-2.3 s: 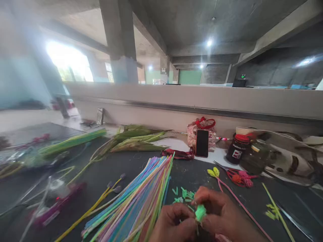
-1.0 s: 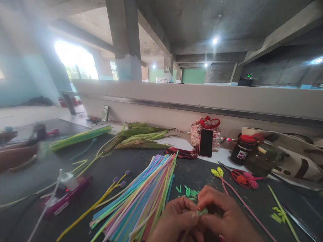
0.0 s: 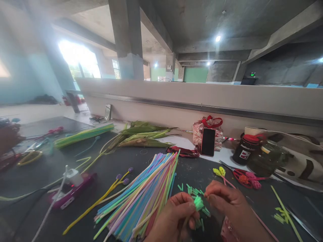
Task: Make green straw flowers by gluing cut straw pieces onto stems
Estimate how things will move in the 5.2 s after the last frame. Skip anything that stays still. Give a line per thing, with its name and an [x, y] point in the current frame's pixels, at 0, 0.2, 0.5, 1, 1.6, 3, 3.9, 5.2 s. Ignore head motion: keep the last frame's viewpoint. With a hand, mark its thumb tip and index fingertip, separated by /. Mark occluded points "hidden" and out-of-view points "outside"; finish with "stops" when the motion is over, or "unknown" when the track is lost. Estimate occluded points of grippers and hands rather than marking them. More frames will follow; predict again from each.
green straw flower on a stem: [198, 203] [201, 207] [202, 209] [199, 204] [201, 213] [201, 203] [198, 197] [207, 209]
left hand: [196, 205]/[191, 205] [197, 209]/[193, 210] [203, 213]/[196, 210] [198, 207]/[192, 208] [198, 212]/[195, 212] [201, 208]/[194, 207] [192, 205]/[188, 198] [200, 216]/[209, 214]
right hand: [207, 198]/[207, 204] [204, 218]/[198, 205] [204, 212]/[203, 212] [204, 216]/[197, 203] [205, 216]/[206, 220] [211, 198]/[199, 187] [204, 204]/[203, 202] [213, 225]/[202, 204]

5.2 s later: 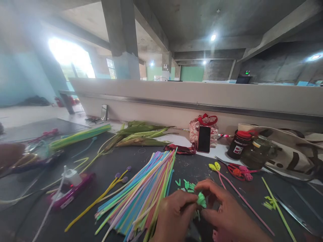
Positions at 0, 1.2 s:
left hand: [195, 206]/[203, 204] [196, 204]/[195, 203]

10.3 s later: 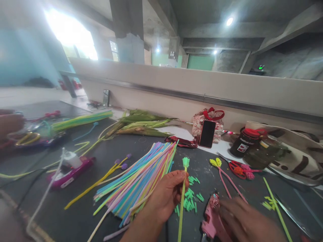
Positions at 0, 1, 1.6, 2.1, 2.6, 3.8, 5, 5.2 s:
green straw flower on a stem: [186, 163] [186, 166] [192, 170] [194, 172] stops
pink hot glue gun: [214, 218] [210, 206] stops
left hand: [186, 174]/[186, 179] [188, 177]/[188, 182] [193, 179]/[193, 188] [193, 181]/[193, 187] [195, 181]/[194, 187] [195, 180]/[193, 187] [190, 177]/[190, 195] [191, 181]/[190, 195]
right hand: [220, 204]/[210, 201] [199, 180]/[196, 178] [202, 176]/[202, 176] [201, 176]/[200, 179] [199, 176]/[198, 180] [204, 175]/[203, 174] [194, 181]/[193, 182] [194, 182]/[192, 182]

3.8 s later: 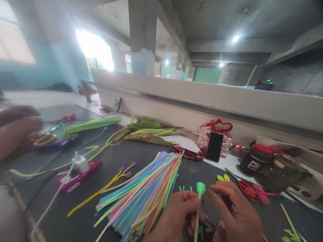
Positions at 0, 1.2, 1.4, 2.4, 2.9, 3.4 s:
green straw flower on a stem: [200, 190] [203, 190] [203, 191] [191, 178] [197, 186] [198, 186]
pink hot glue gun: [219, 233] [219, 233] [219, 233] [229, 224] [235, 220] hidden
left hand: [203, 199]/[201, 207] [198, 196]/[198, 217] [200, 201]/[198, 217] [192, 190]/[190, 199] [199, 199]/[196, 204] [199, 201]/[196, 204]
right hand: [213, 195]/[212, 193] [203, 201]/[201, 201] [203, 201]/[200, 201] unknown

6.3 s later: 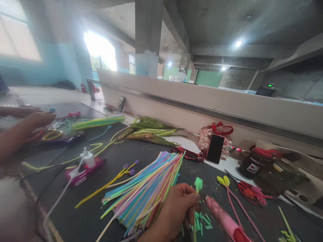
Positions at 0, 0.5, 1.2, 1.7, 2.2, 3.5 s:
green straw flower on a stem: [198, 184] [192, 177] [193, 178] [192, 175] [197, 182] [201, 188]
short green straw piece: hidden hidden hidden hidden [211, 192] [203, 192]
left hand: [200, 196]/[196, 199] [193, 186]/[190, 192] [194, 187]/[192, 193] [192, 186]/[190, 193] [199, 193]/[195, 200] [203, 200]/[200, 204]

